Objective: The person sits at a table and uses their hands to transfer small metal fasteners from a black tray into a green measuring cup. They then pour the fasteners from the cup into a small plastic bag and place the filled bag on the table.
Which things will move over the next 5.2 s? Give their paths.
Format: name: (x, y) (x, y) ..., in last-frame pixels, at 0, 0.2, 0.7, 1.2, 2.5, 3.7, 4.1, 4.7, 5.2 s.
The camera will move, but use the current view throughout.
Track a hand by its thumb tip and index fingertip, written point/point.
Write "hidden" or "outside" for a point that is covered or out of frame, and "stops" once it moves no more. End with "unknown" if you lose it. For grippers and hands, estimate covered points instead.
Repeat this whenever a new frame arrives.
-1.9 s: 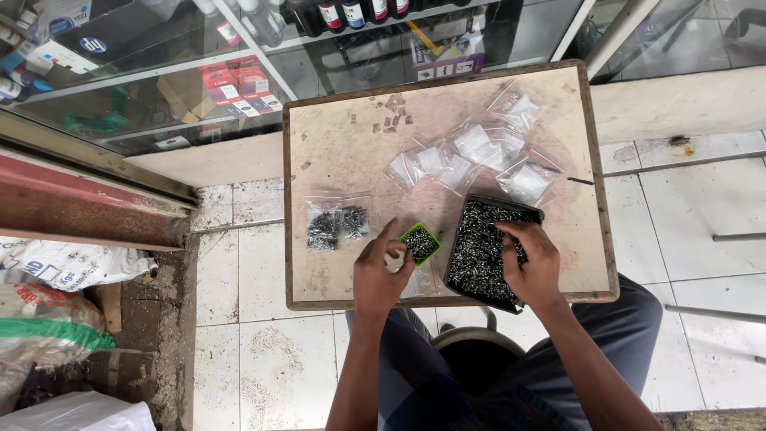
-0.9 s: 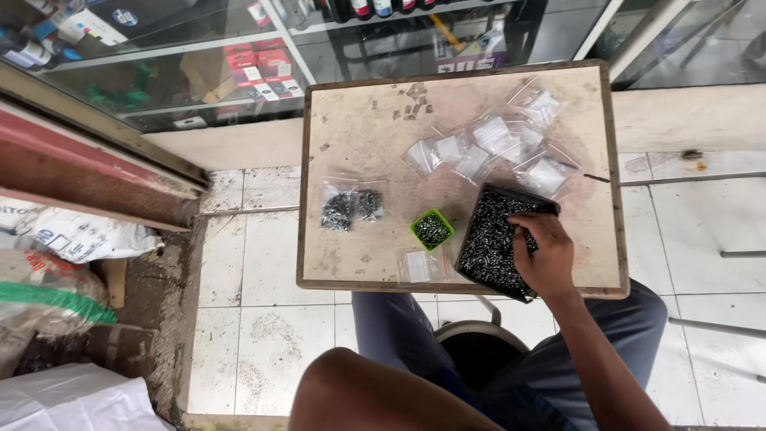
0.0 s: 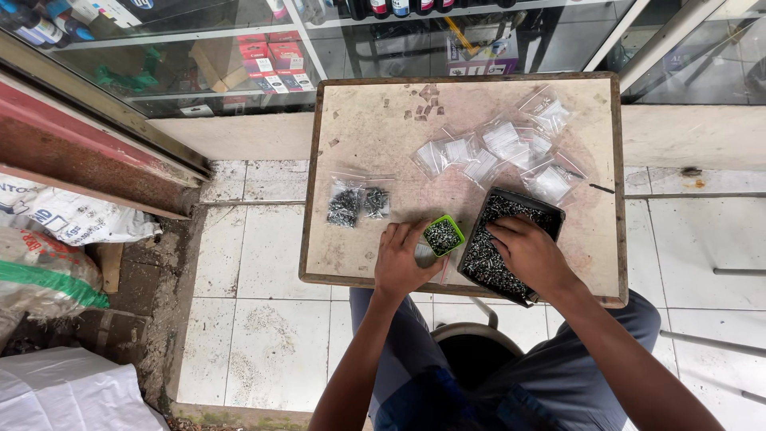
right hand: (495, 239)/(487, 227) (495, 237)/(489, 235) (512, 223)/(506, 211) (506, 248)/(497, 233) (521, 230)/(518, 223) (496, 222)/(485, 223) (465, 226)/(465, 235) (439, 217)/(431, 226) (437, 219)/(421, 215)

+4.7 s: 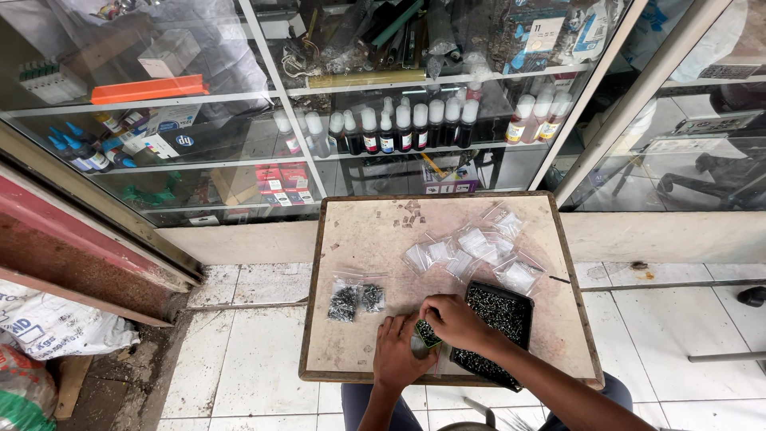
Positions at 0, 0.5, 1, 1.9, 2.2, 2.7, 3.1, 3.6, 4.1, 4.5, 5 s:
left hand: (433, 351)/(419, 314) (432, 354)/(420, 312) (433, 352)/(420, 313) (430, 351)/(419, 315) (430, 351)/(419, 313) (429, 351)/(419, 315) (431, 350)/(419, 312) (436, 347)/(429, 326) stops
right hand: (429, 310)/(422, 319) (427, 312)/(413, 310) (431, 313)/(430, 311) (433, 318)/(417, 295) (434, 316)/(417, 291) (443, 318)/(422, 295) (448, 317)/(426, 295) (477, 315)/(461, 298) (503, 327)/(489, 313) (493, 362)/(479, 352) (492, 376)/(479, 360)

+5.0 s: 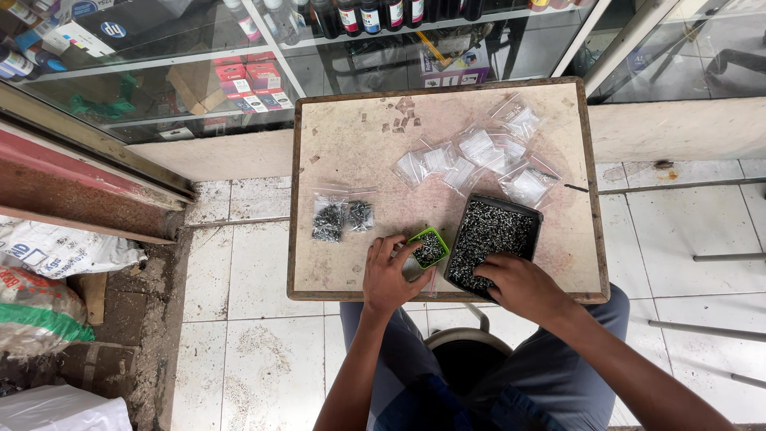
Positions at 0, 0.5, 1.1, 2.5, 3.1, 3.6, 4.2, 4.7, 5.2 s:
right hand: (490, 290)/(477, 275) (479, 277)/(477, 277) (492, 249)/(481, 243) (500, 239)/(492, 232) (493, 247)/(475, 247) (493, 258)/(484, 268) (435, 238)/(429, 241) (442, 230)/(431, 237) (426, 235)/(427, 231)

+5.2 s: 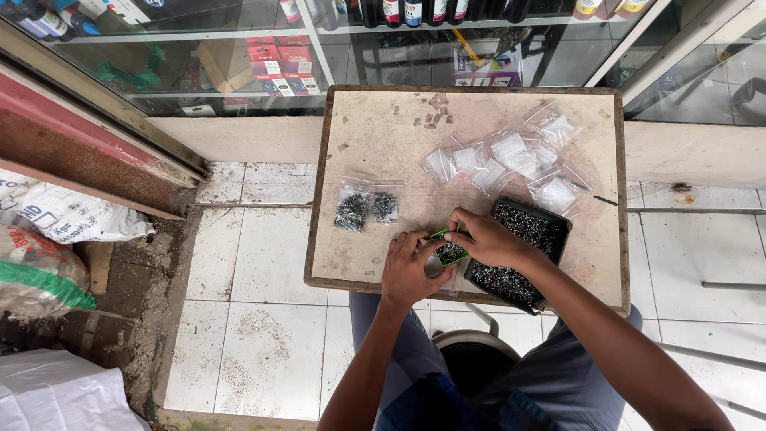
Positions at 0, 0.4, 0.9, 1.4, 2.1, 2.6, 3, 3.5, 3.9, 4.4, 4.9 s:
right hand: (451, 235)/(452, 231) (449, 236)/(459, 236) (459, 236)/(450, 236) (461, 231)/(449, 233) (457, 231)/(439, 218) (465, 238)/(442, 220) (465, 233)/(446, 222) (464, 227)/(447, 228) (461, 226)/(439, 224) (455, 225)/(441, 225) (460, 222)/(449, 220)

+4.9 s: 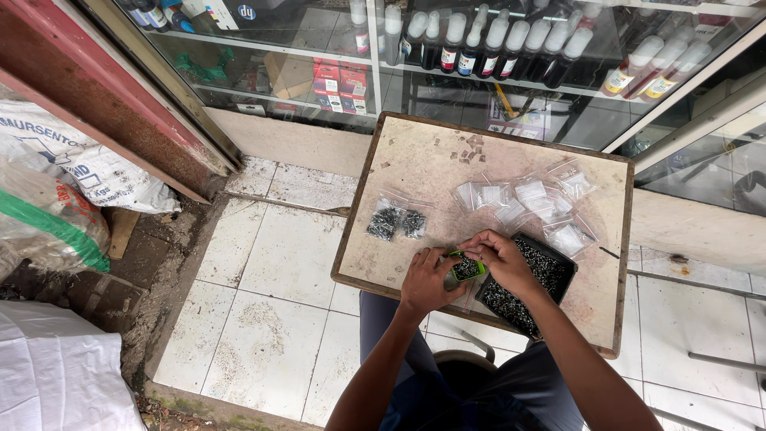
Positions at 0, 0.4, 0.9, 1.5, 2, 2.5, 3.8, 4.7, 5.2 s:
left hand: (466, 281)/(461, 261) (467, 282)/(461, 262) (470, 284)/(467, 275) (476, 282)/(472, 287) (462, 277)/(460, 261) (468, 290)/(459, 255) (469, 284)/(458, 250) stops
right hand: (479, 247)/(470, 243) (480, 246)/(473, 247) (483, 247)/(478, 244) (561, 262)/(558, 249) (552, 252)/(543, 246) (517, 265)/(514, 254) (523, 285)/(519, 283) (528, 272)/(521, 263) (516, 280)/(509, 274)

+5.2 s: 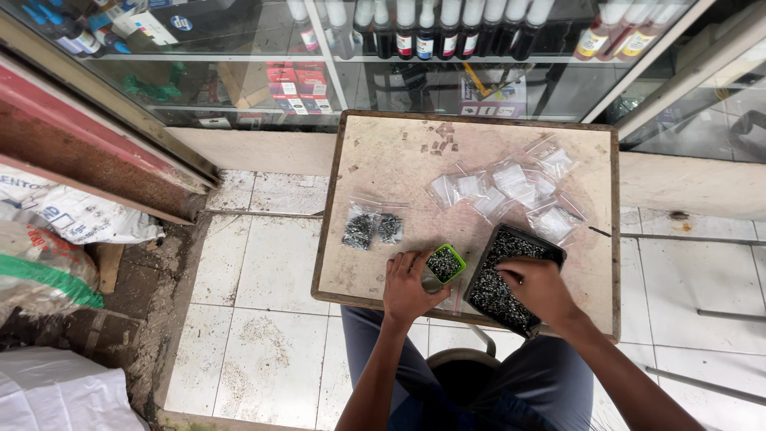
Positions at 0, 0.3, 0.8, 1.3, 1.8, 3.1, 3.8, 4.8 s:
right hand: (501, 274)/(493, 269) (520, 261)/(515, 256) (518, 272)/(505, 260) (509, 255)/(512, 272) (455, 258)/(465, 275) (448, 261)/(448, 257) (439, 265)/(448, 260) (460, 257)/(453, 261)

